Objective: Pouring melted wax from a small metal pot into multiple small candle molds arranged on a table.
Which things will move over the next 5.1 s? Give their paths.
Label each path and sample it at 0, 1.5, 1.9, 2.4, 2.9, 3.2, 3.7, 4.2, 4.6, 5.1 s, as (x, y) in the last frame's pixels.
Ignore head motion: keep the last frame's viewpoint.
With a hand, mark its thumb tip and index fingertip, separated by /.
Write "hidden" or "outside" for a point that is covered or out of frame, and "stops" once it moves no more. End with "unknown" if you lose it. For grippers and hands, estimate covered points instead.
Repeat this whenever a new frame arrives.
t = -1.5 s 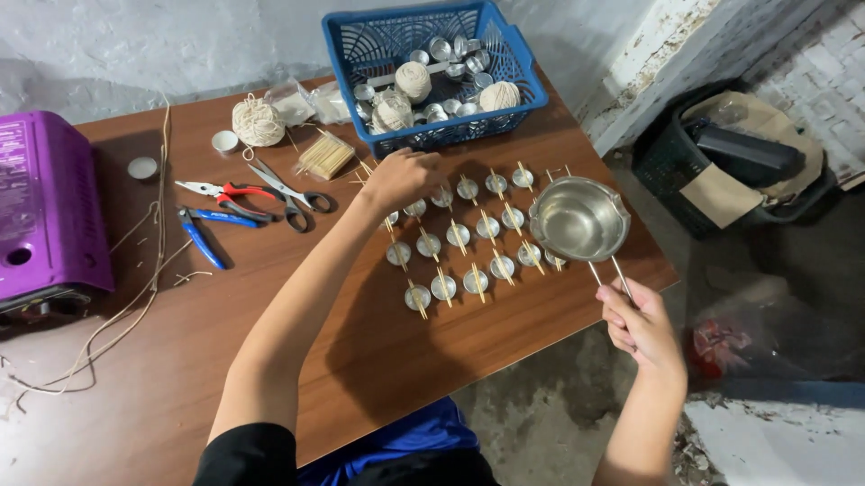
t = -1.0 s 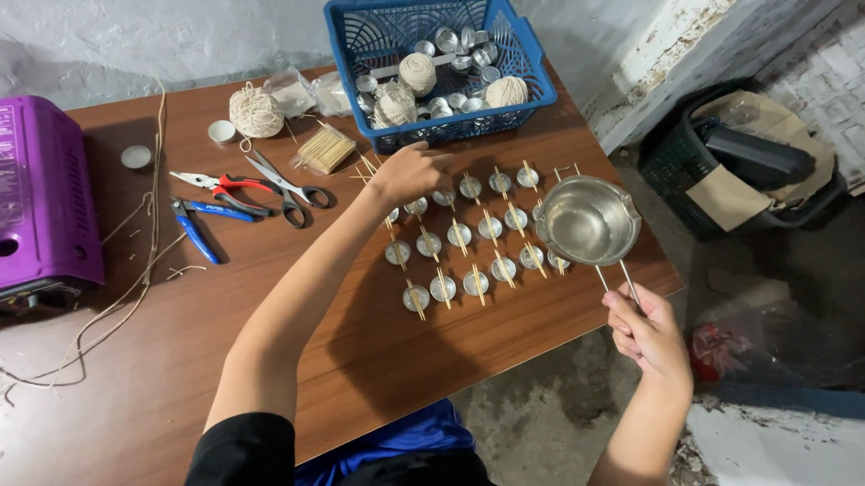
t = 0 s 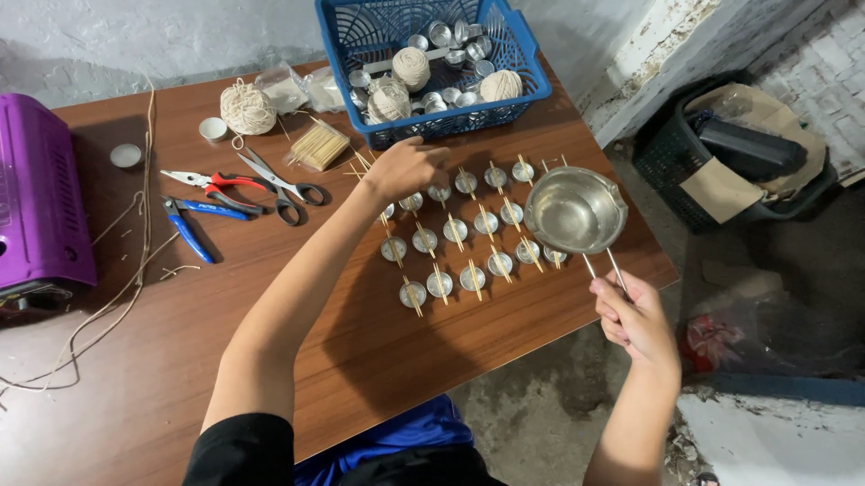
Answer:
small steel pouring pot: (576, 211) (521, 149) (521, 150) (520, 150) (521, 150) (521, 152) (520, 150) (523, 157) (535, 182) (550, 187)
left hand: (447, 190)/(436, 182) (330, 202)/(335, 218) stops
right hand: (597, 280)/(598, 294) (532, 209)/(536, 220) (532, 210)/(536, 220) (532, 209)/(535, 220) (533, 208)/(535, 221) (530, 209)/(533, 220) (531, 208)/(534, 219) (538, 215)/(539, 227) (551, 244)/(554, 256) (563, 252)/(565, 264)

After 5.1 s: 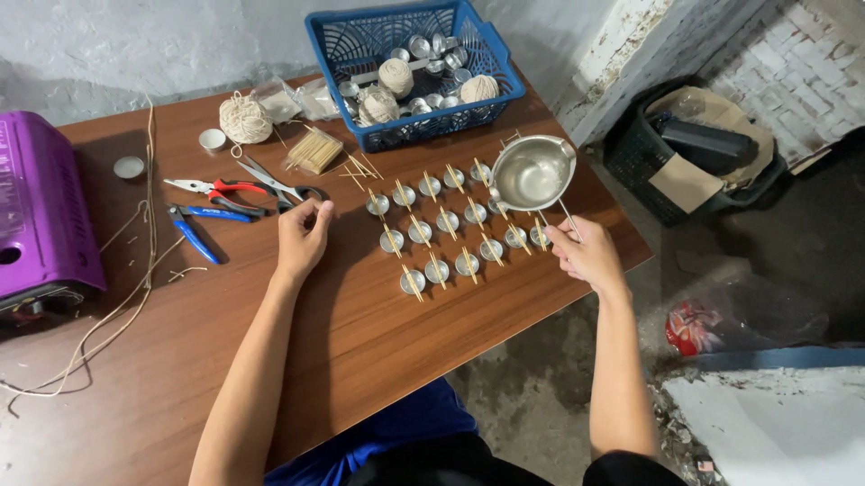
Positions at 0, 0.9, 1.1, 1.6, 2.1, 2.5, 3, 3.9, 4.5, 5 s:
small steel pouring pot: (532, 173) (525, 175) (526, 174) (527, 172) (527, 173) (529, 175) (539, 199) (543, 208) stops
right hand: (548, 231)/(551, 242) (542, 231)/(545, 245) (543, 231)/(546, 243) (546, 229)/(547, 241) (545, 231)/(546, 242) (548, 231)/(549, 242) (563, 259)/(568, 271) (570, 271)/(573, 282) stops

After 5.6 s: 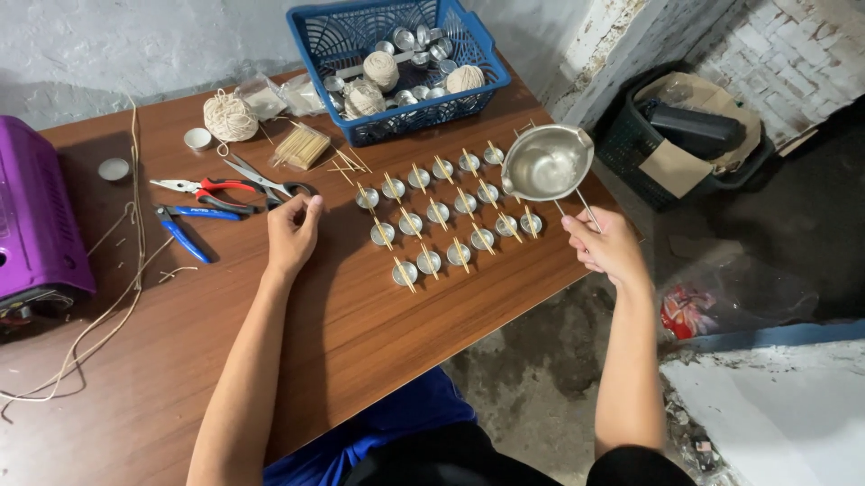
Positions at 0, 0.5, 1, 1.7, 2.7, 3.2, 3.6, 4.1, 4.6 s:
small steel pouring pot: (547, 163) (543, 155) (540, 153) (536, 147) (511, 128) (512, 128) (516, 124) (515, 126) (524, 149)
right hand: (566, 220)/(569, 233) (559, 210)/(561, 222) (558, 208)/(559, 219) (553, 194)/(555, 209) (524, 178)/(526, 188) (525, 177)/(526, 187) (529, 174)/(531, 184) (528, 174)/(530, 184) (545, 200)/(548, 213)

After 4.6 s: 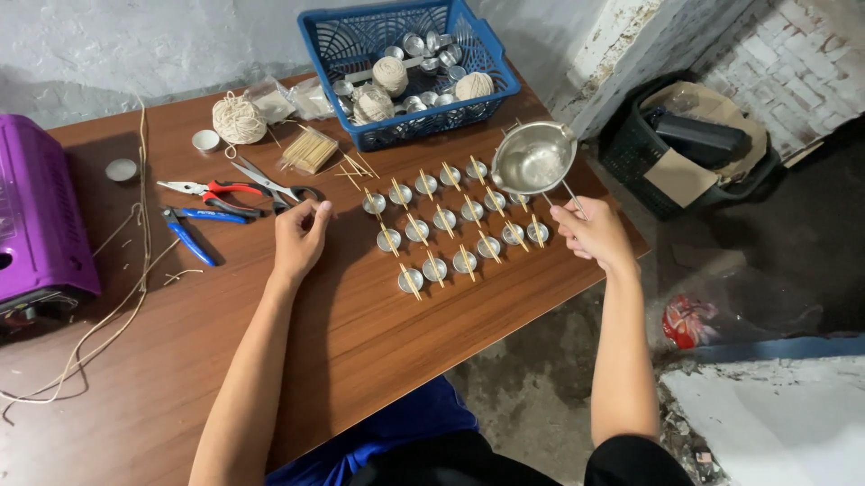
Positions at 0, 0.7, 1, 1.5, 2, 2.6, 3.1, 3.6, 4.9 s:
small steel pouring pot: (534, 158) (545, 162) (550, 164) (571, 173) (565, 197) (561, 200) (558, 199) (556, 198) (572, 161)
right hand: (555, 210)/(557, 223) (562, 217)/(564, 227) (569, 215)/(569, 226) (588, 228)/(592, 241) (590, 257)/(593, 268) (586, 261)/(589, 271) (585, 260)/(587, 269) (584, 259)/(586, 267) (591, 215)/(592, 227)

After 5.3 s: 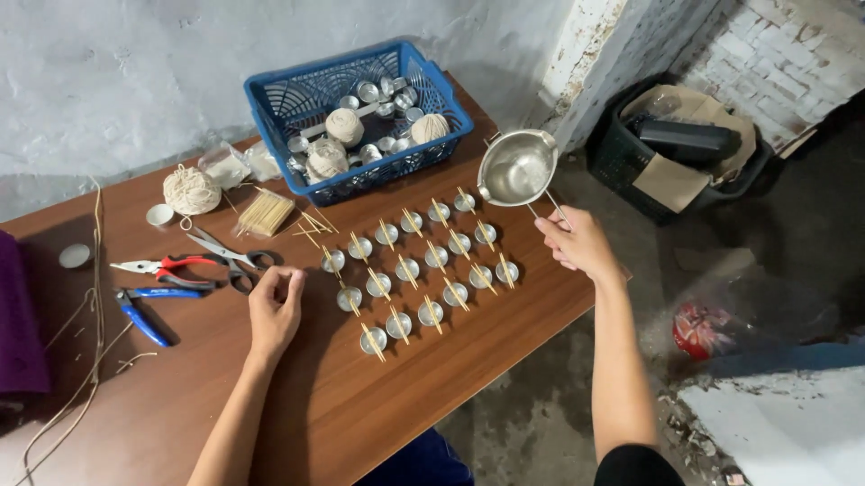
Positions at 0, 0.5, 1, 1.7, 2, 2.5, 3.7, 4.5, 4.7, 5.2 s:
small steel pouring pot: (518, 169) (504, 162) (502, 162) (501, 161) (502, 161) (510, 164) (522, 199) (522, 199) (521, 198) (527, 201)
right hand: (540, 223)/(543, 231) (532, 219)/(535, 226) (527, 218)/(531, 226) (527, 216)/(530, 223) (526, 215)/(530, 223) (535, 213)/(538, 225) (554, 254)/(558, 261) stops

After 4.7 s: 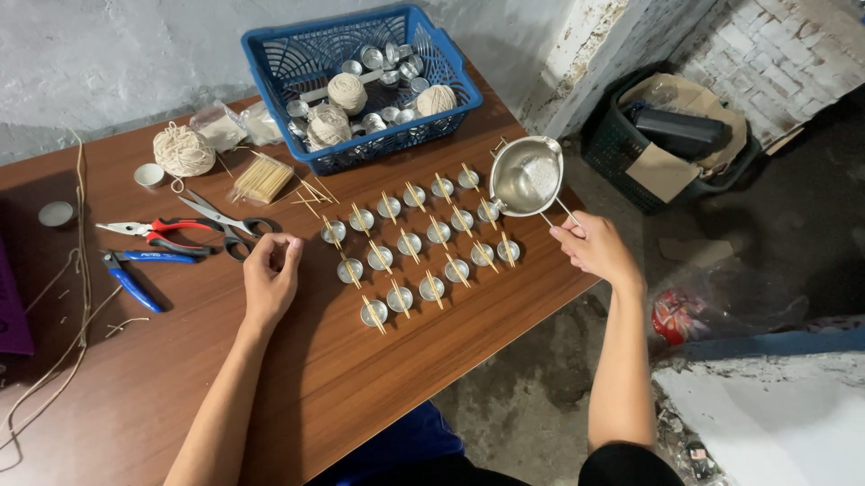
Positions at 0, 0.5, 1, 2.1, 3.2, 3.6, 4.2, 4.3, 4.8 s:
small steel pouring pot: (526, 177) (532, 180) (546, 205) (525, 176) (549, 212) stops
right hand: (556, 233)/(560, 241) (562, 234)/(564, 244) (578, 262)/(581, 271) (552, 232)/(555, 239) (581, 269)/(585, 276) (583, 277)/(587, 284) stops

